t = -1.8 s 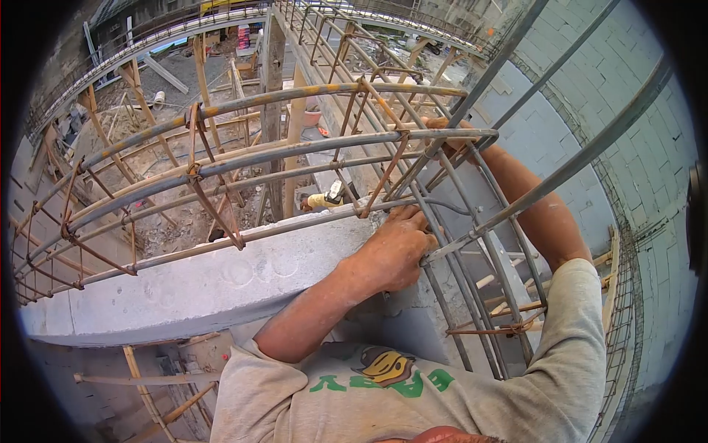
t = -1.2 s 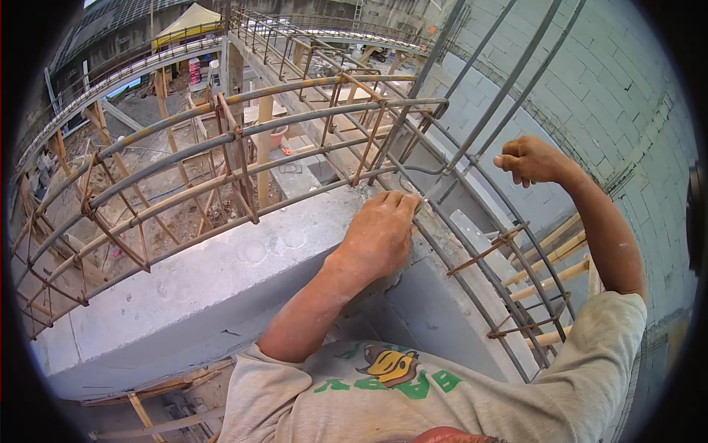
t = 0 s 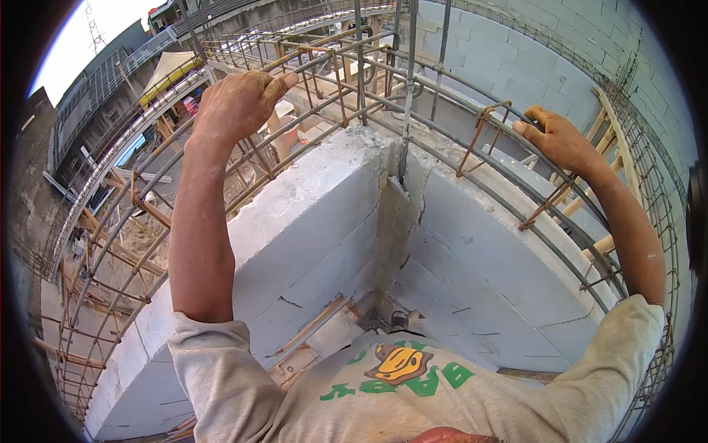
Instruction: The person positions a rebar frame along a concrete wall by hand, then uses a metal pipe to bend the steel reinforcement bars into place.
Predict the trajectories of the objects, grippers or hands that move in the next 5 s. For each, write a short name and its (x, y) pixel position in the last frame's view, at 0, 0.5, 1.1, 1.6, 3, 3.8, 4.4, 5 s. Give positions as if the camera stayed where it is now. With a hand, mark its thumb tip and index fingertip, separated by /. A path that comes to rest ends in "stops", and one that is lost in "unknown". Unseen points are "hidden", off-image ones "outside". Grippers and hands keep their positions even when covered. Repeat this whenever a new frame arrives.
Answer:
left hand: (294, 81)/(263, 104) (290, 83)/(269, 86) (290, 79)/(266, 98) (289, 81)/(266, 99) (293, 79)/(264, 97) (292, 79)/(266, 94) stops

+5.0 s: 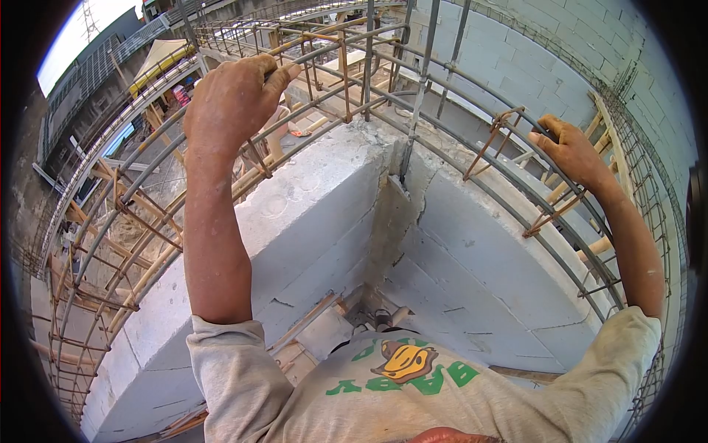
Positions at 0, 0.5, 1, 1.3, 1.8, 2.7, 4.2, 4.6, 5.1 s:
shiny metal bending pipe: hidden hidden hidden hidden hidden hidden (506, 112) (523, 118) (544, 104)
long rusty rebar cage: (199, 168) (199, 170) (198, 169) (199, 171) (198, 173) (196, 177) (218, 156) stops
left hand: (297, 70)/(270, 83) (296, 72)/(267, 87) (295, 73)/(268, 87) (295, 72)/(268, 84) (294, 72)/(267, 84) (295, 70)/(266, 83) (293, 58)/(271, 58) (337, 113)/(329, 106) (375, 144)/(366, 136)
right hand: (529, 136)/(538, 137) (529, 136)/(538, 137) (529, 136)/(539, 139) (530, 136)/(539, 139) (529, 137)/(540, 142) (531, 100)/(537, 125) (503, 122)/(504, 119) (516, 116)/(519, 120) (553, 56)/(551, 71)

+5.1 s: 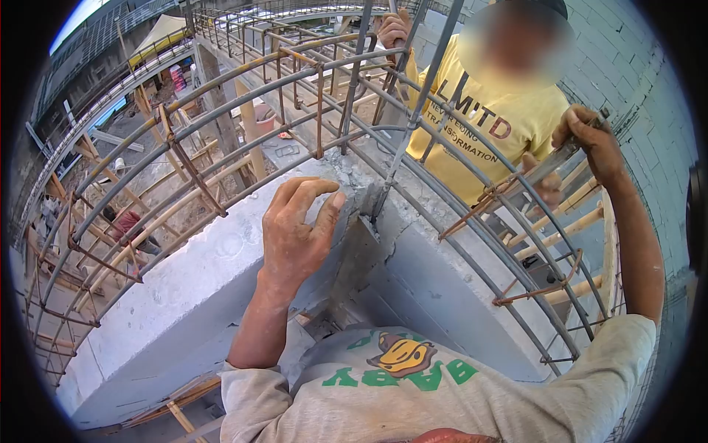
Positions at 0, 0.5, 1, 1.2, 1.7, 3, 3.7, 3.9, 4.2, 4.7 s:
shiny metal bending pipe: (547, 166) (655, 275) (398, 258) (404, 280) (417, 271) (364, 297) (280, 307) (272, 302) (300, 327) (354, 336)
long rusty rebar cage: (194, 153) (194, 153) (194, 153) (194, 153) (194, 153) (170, 151) (162, 161) (167, 155) (171, 164) (182, 172)
left hand: (342, 199)/(334, 187) (567, 343)/(602, 229) (429, 270)/(430, 269) (402, 283)/(388, 283) (203, 240)/(185, 228) (148, 262)/(140, 287) (152, 266)/(142, 284) (153, 269)/(143, 284) (152, 272)/(144, 277) (151, 276)/(142, 288)

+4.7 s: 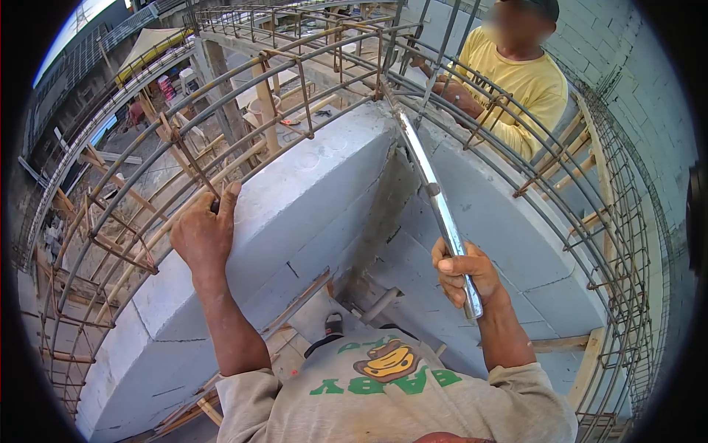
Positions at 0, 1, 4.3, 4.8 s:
shiny metal bending pipe: (433, 188) (453, 197) hidden (329, 36)
long rusty rebar cage: (216, 144) (209, 146) hidden (261, 237)
left hand: (236, 187)/(215, 211) (207, 180)/(185, 172) unknown
right hand: (441, 261)/(440, 265) (478, 287)/(466, 278) unknown

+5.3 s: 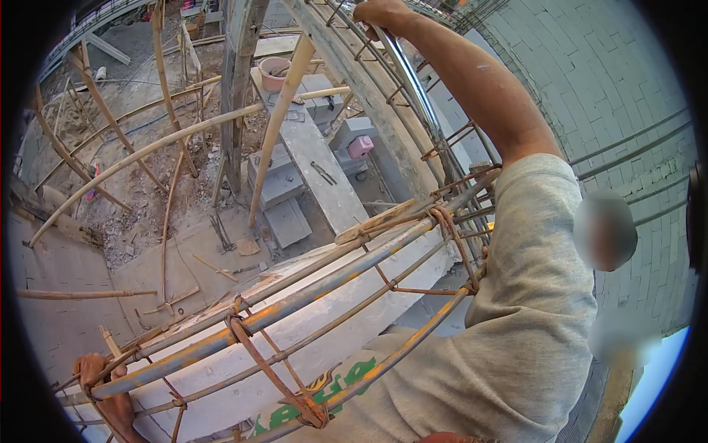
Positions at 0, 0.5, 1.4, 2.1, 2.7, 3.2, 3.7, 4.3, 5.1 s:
shiny metal bending pipe: (414, 91) (383, 35) hidden hidden hidden hidden hidden (374, 120) (379, 122)
long rusty rebar cage: (288, 332) (187, 373) (159, 383) (201, 335) (208, 323) (168, 364) (186, 330) (176, 310) (174, 303)
left hand: (114, 363)/(106, 375) (125, 361)/(111, 368) (152, 380)/(133, 378) (141, 375)/(128, 377) (141, 376)/(122, 362) (153, 382)/(126, 382) (146, 375)/(130, 375) (144, 374)/(126, 362) (139, 367)/(121, 354)
right hand: (354, 14)/(359, 20) outside (291, 10)/(313, 15) outside/(295, 3) (267, 36)/(273, 31) (229, 67)/(237, 59) (240, 67)/(242, 54) (241, 60)/(248, 45) (243, 66)/(252, 33)

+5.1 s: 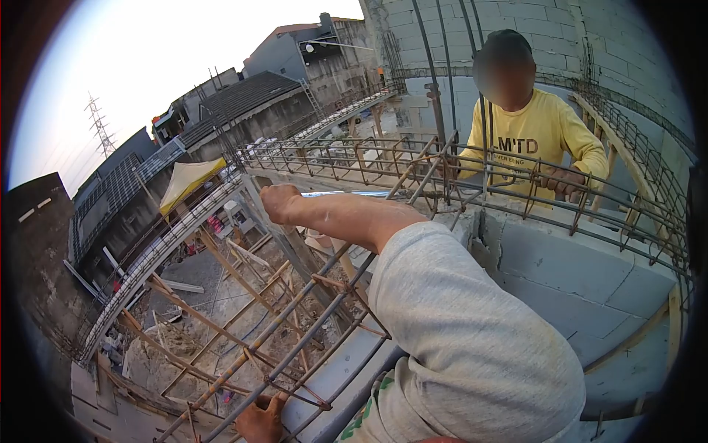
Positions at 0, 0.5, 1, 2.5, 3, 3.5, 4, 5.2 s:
shiny metal bending pipe: (348, 194) (349, 194) hidden (376, 167) (369, 161) hidden hidden hidden
long rusty rebar cage: (299, 346) (299, 344) (297, 348) (343, 333) (374, 334) (380, 324) (324, 357) hidden
left hand: (276, 396)/(263, 399) (277, 397)/(264, 399) (280, 399)/(268, 408) (273, 397)/(266, 413) (271, 394)/(258, 417) (269, 388)/(259, 397) (279, 401)/(268, 413) unknown
right hand: (277, 214)/(271, 201) (275, 212)/(272, 206) (278, 215)/(274, 209) (282, 148)/(284, 143) (297, 142)/(299, 136) (306, 130)/(310, 124) (307, 133)/(315, 130) unknown

